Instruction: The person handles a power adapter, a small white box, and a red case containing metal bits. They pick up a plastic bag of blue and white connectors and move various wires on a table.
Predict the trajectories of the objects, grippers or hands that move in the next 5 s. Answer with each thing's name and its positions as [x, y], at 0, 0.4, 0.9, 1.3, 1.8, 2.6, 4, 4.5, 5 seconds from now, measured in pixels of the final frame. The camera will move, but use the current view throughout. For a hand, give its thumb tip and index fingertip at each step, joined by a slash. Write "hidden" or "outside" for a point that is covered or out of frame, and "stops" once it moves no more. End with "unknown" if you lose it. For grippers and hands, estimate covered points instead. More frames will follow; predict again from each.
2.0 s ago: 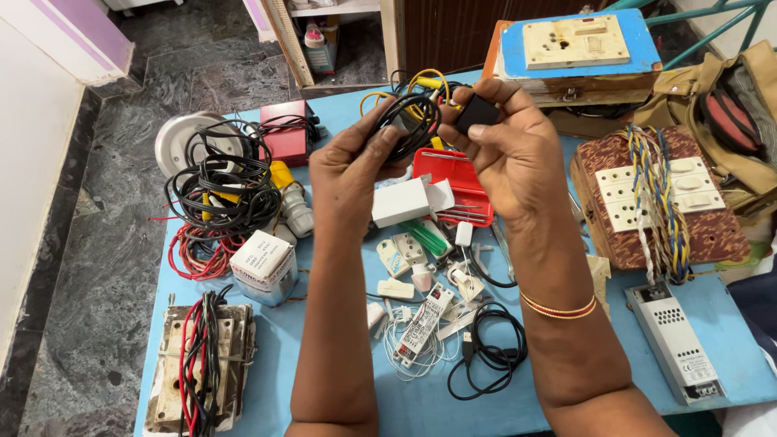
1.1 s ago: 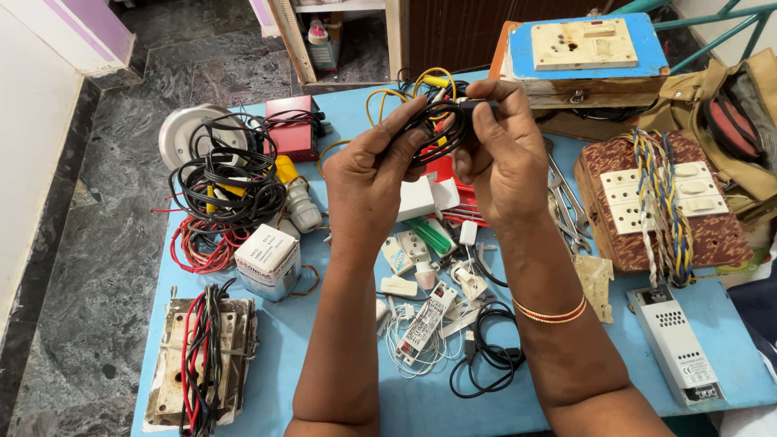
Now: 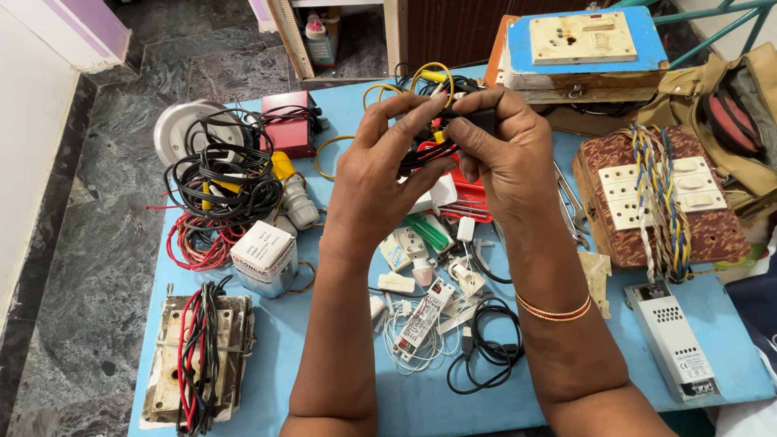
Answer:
black power adapter with coiled cable: [452, 131] [455, 132] [468, 134] [470, 140] [469, 141] [478, 138] [443, 127] [450, 112] [452, 112]
left hand: [453, 164]/[440, 96] [449, 161]/[442, 102] [461, 160]/[456, 111] [460, 159]/[462, 120] [459, 161]/[462, 121] [468, 160]/[466, 118] [459, 157]/[431, 97] [438, 151]/[426, 106] [451, 151]/[427, 94]
right hand: [457, 123]/[461, 109] [459, 122]/[463, 108] [515, 85]/[480, 107] [514, 90]/[479, 107] [515, 88]/[480, 104] [547, 79]/[479, 93] [463, 147]/[464, 96] [485, 134]/[481, 74] [465, 124]/[470, 101]

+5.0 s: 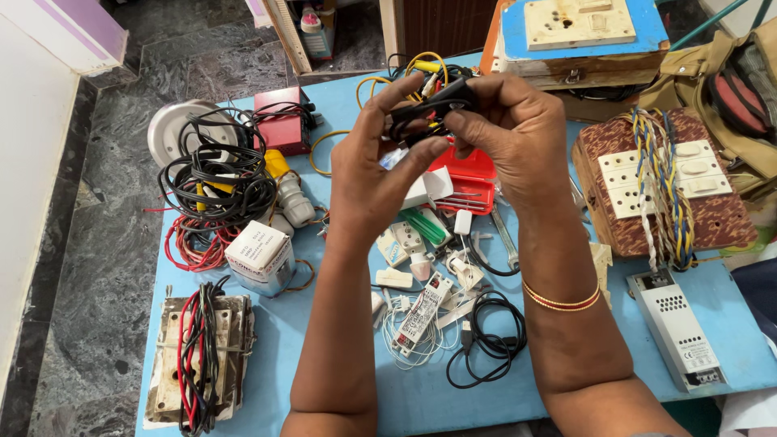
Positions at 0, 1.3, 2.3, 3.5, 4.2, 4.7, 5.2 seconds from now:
black power adapter with coiled cable: [439, 107] [415, 141] [378, 112] [412, 116] [376, 105] [364, 102] [343, 126]
left hand: [439, 147]/[411, 89] [403, 148]/[393, 112] [353, 116]/[344, 62] [400, 127]/[393, 75] [359, 113]/[348, 64] [344, 112]/[337, 62] [279, 108]/[328, 62]
right hand: [453, 118]/[458, 95] [416, 138]/[426, 122] [415, 141]/[429, 119] [416, 135]/[439, 111] [403, 151]/[409, 135] [387, 166]/[397, 138] [375, 178]/[384, 153]

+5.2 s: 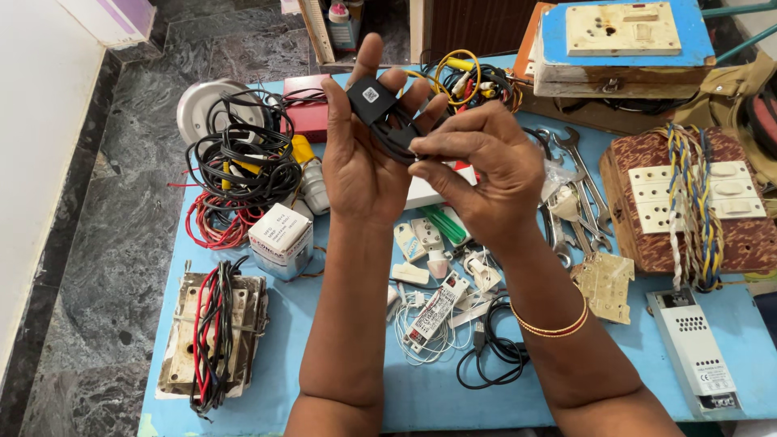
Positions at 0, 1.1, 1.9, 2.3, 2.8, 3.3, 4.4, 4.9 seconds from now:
black power adapter with coiled cable: [381, 113] [404, 122] [414, 123] [409, 122] [425, 129] [417, 131] [412, 137] [440, 127]
left hand: [317, 90]/[371, 46] [396, 130]/[420, 93] [436, 135]/[435, 109] [420, 142]/[433, 119] [413, 146]/[415, 92] [412, 143]/[413, 115] [427, 147]/[424, 132] [425, 139]/[418, 138]
right hand: [410, 169]/[423, 144] [411, 172]/[413, 120] [417, 159]/[422, 137] [410, 169]/[410, 116] [433, 162]/[442, 119] [461, 138]/[449, 125] [442, 146]/[459, 119] [475, 125]/[477, 114]

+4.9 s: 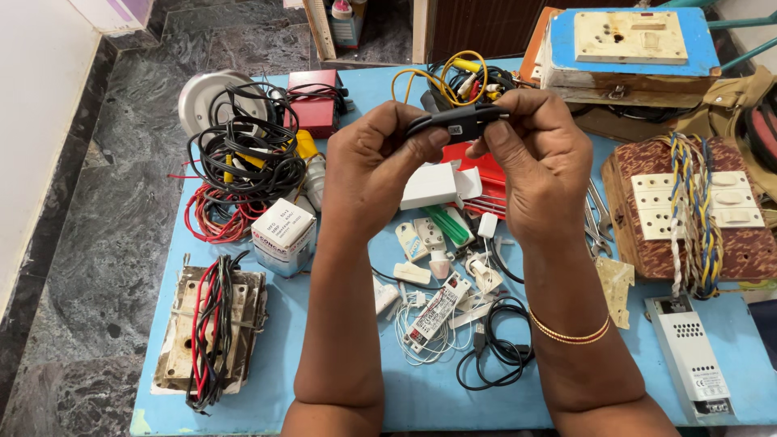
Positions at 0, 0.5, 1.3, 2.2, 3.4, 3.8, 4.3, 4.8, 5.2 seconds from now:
black power adapter with coiled cable: [458, 123] [459, 130] hidden [513, 121] [410, 166] [406, 160] [391, 154] [390, 140] hidden
small plain white cardboard box: [431, 185] [431, 185] [431, 185] [412, 168] [397, 167] [398, 167] [395, 165] [387, 161] [394, 170]
left hand: [442, 134]/[434, 133] [447, 139]/[440, 114] [368, 171]/[327, 144] [423, 189]/[391, 154] [419, 190]/[375, 166] [418, 186]/[374, 166] [419, 187]/[374, 168] [412, 186]/[367, 168] [400, 188]/[363, 155]
right hand: [494, 122]/[495, 110] [483, 123]/[491, 112] [513, 119]/[512, 117] [550, 112]/[541, 112] [415, 174]/[422, 153] [417, 163]/[417, 153] [403, 161]/[403, 150] [397, 178]/[409, 140] [404, 165]/[425, 125]

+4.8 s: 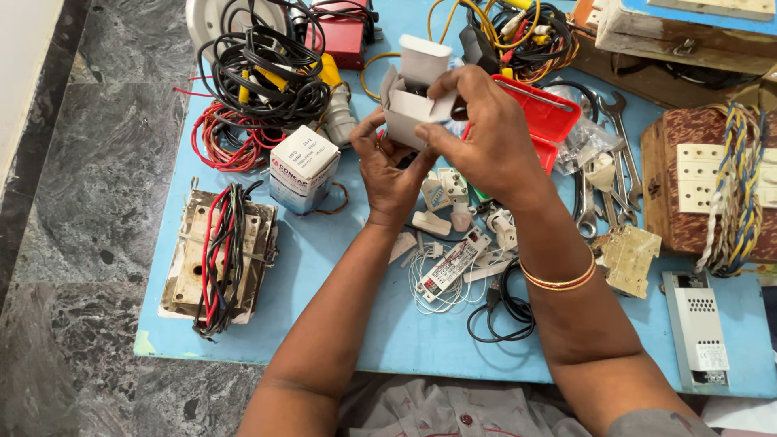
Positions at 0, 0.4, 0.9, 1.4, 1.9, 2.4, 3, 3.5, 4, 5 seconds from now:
small plain white cardboard box: [414, 112] [420, 123] [424, 128] [428, 131] [437, 137] [434, 137] [430, 141] [437, 158] [532, 221] [686, 323]
left hand: [431, 145]/[384, 119] [418, 146]/[382, 104] [425, 148]/[401, 105] [430, 149]/[410, 117] [440, 154]/[422, 120] [435, 150]/[409, 116] [433, 150]/[408, 110] [429, 168]/[416, 138] [445, 181]/[449, 178] [408, 152]/[409, 145]
right hand: [422, 132]/[442, 91] [430, 119]/[458, 77] [426, 127]/[420, 113] [425, 132]/[426, 114] [443, 113]/[437, 110] [433, 111]/[432, 106] [430, 110]/[433, 105] [435, 183]/[440, 147] unknown

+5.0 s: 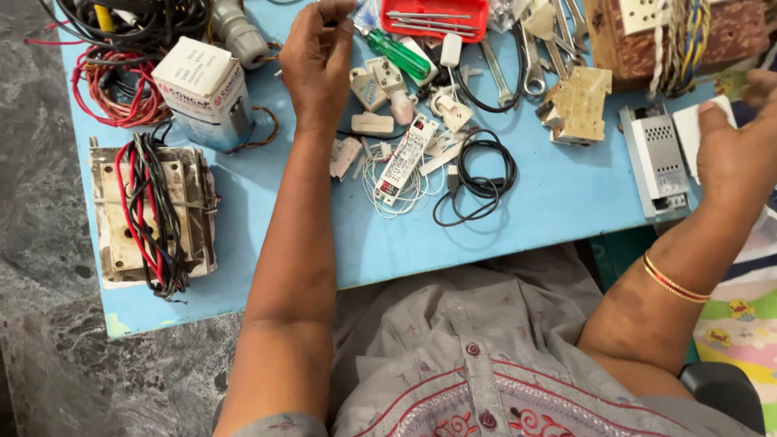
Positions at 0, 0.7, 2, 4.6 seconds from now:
small plain white cardboard box: [702, 134] [711, 116] stops
red plastic case with metal bits: [435, 12] [435, 12] [435, 12] [401, 25]
left hand: [350, 21]/[347, 11] [364, 13]/[363, 2] outside [350, 6]/outside
right hand: [704, 116]/[742, 81] [461, 145]/[465, 108] outside outside

